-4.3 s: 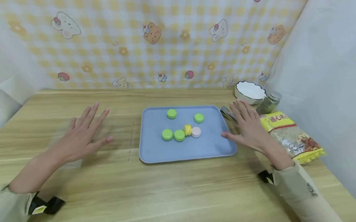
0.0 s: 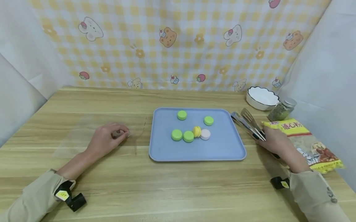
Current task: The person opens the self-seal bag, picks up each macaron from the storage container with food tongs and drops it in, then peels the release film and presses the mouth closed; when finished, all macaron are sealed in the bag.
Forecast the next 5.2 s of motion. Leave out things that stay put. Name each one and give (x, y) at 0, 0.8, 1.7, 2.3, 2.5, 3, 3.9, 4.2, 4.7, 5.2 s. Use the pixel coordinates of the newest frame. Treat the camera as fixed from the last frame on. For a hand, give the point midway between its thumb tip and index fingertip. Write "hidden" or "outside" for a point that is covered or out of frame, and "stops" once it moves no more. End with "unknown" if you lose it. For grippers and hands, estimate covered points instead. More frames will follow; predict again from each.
clear self-seal plastic bag: (106, 136) (103, 137) (103, 135) (103, 135) (103, 135) (103, 134) (104, 134) (105, 133) (110, 127) (110, 128)
metal food tongs: (254, 129) (224, 105) (196, 116) (159, 116) (153, 122) (150, 128) (141, 126) (136, 128) (131, 128) (174, 131)
green macaron: (182, 115) (182, 115) (181, 114) (143, 113) (137, 121) (136, 130) (124, 126) hidden hidden hidden
left hand: (125, 134) (122, 132) (124, 134) (124, 134) (123, 133) (117, 125) (116, 121) (114, 120) (115, 120) (119, 123)
right hand: (259, 140) (239, 111) (209, 119) (173, 118) (166, 124) (165, 130) (153, 129) (145, 130) (142, 131) (190, 134)

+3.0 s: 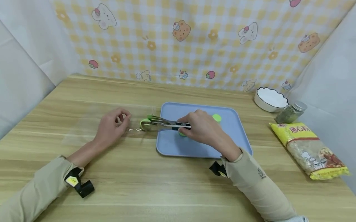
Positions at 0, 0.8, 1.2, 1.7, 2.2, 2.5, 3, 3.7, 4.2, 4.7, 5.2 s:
clear self-seal plastic bag: (113, 126) (116, 126) (117, 125) (122, 120) (122, 120) (123, 120) (126, 120) stops
metal food tongs: (170, 125) (159, 122) (153, 123) (149, 123) (197, 128) (228, 122) (245, 118) (241, 126) (242, 125) (245, 122) (234, 116)
green macaron: (145, 124) (133, 119) hidden hidden hidden hidden hidden hidden hidden hidden hidden
green macaron: (217, 118) (217, 118) (217, 118) (217, 118) (217, 118) (217, 118) (217, 118) (217, 118) (216, 120) (218, 119) (179, 110)
left hand: (128, 118) (127, 114) (126, 113) (126, 113) (131, 116) (134, 118) (136, 119) (136, 121) (133, 118) stops
right hand: (176, 126) (164, 124) (156, 125) (154, 126) (201, 132) (238, 129) (253, 125) (251, 131) (256, 130) (258, 127) (247, 121)

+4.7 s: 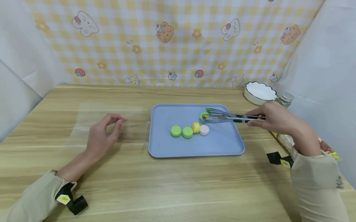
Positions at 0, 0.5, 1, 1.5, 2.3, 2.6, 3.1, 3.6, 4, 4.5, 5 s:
clear self-seal plastic bag: (111, 126) (112, 127) (113, 126) (113, 127) (111, 127) (111, 127) (111, 127) (109, 125) (108, 127) (107, 130) (108, 132)
metal food tongs: (233, 118) (221, 112) (196, 111) (179, 110) (175, 114) (179, 115) (154, 125) (137, 123) (136, 127) (131, 132) (135, 128)
green macaron: hidden hidden hidden hidden (103, 138) (103, 138) (104, 138) (104, 139) (103, 140) (103, 142) (100, 145)
green macaron: (204, 117) (163, 110) (163, 110) (158, 109) (143, 114) (146, 115) (127, 128) (114, 125) (109, 129) (106, 134) (110, 130)
left hand: (119, 120) (119, 120) (119, 120) (117, 118) (114, 116) (114, 115) (117, 118) (115, 118) (111, 117) (111, 114) (114, 118)
right hand: (246, 121) (233, 116) (205, 114) (185, 112) (186, 117) (192, 117) (161, 127) (143, 127) (145, 129) (142, 134) (147, 132)

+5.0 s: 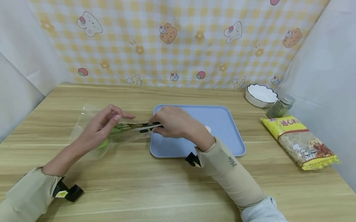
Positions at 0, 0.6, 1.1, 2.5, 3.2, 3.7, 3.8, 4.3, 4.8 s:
clear self-seal plastic bag: (111, 131) (111, 132) (113, 132) (121, 129) (123, 130) stops
metal food tongs: (138, 128) (137, 126) (139, 128) (135, 126) (196, 126) (243, 125) (245, 126) (236, 128) (241, 126)
green macaron: (103, 144) (105, 142) (107, 141) hidden hidden (107, 137) stops
right hand: (150, 132) (145, 128) (147, 131) (145, 133) (208, 131) (256, 128) (258, 129) (249, 130) (255, 128)

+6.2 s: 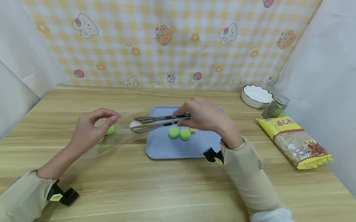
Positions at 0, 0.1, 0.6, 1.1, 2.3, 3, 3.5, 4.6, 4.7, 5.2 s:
clear self-seal plastic bag: (118, 131) (118, 132) (115, 132) (110, 133) (103, 140) (109, 134) (110, 134) (114, 134) stops
metal food tongs: (164, 121) (159, 119) (136, 124) (120, 132) (124, 138) (127, 135) (126, 136) (179, 128) (190, 127) (220, 116)
green macaron: (110, 129) (109, 129) (107, 129) (104, 128) hidden (102, 127) (103, 127) stops
pale pink macaron: (136, 126) (131, 123) hidden hidden (96, 148) (101, 145) (99, 148) (105, 143) stops
left hand: (114, 118) (113, 118) (112, 116) (111, 116) (117, 126) (118, 127) stops
right hand: (173, 121) (168, 120) (145, 125) (129, 131) (133, 137) (137, 135) (134, 136) (188, 129) (201, 128) (231, 119)

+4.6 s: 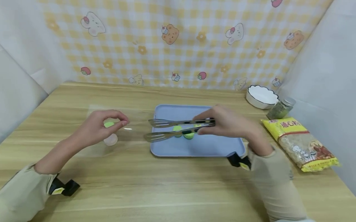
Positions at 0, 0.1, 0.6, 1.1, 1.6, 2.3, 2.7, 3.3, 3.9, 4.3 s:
metal food tongs: (184, 127) (195, 126) (224, 116) (228, 120) (226, 118) (223, 119) (225, 114) (212, 116) (182, 122) (171, 121)
yellow macaron: (198, 126) (198, 126) (198, 126) (199, 123) (198, 120) (199, 118) (199, 112) (183, 115) (153, 125) (144, 125)
right hand: (193, 128) (206, 128) (236, 120) (241, 123) (238, 121) (233, 121) (236, 117) (223, 119) (192, 123) (180, 123)

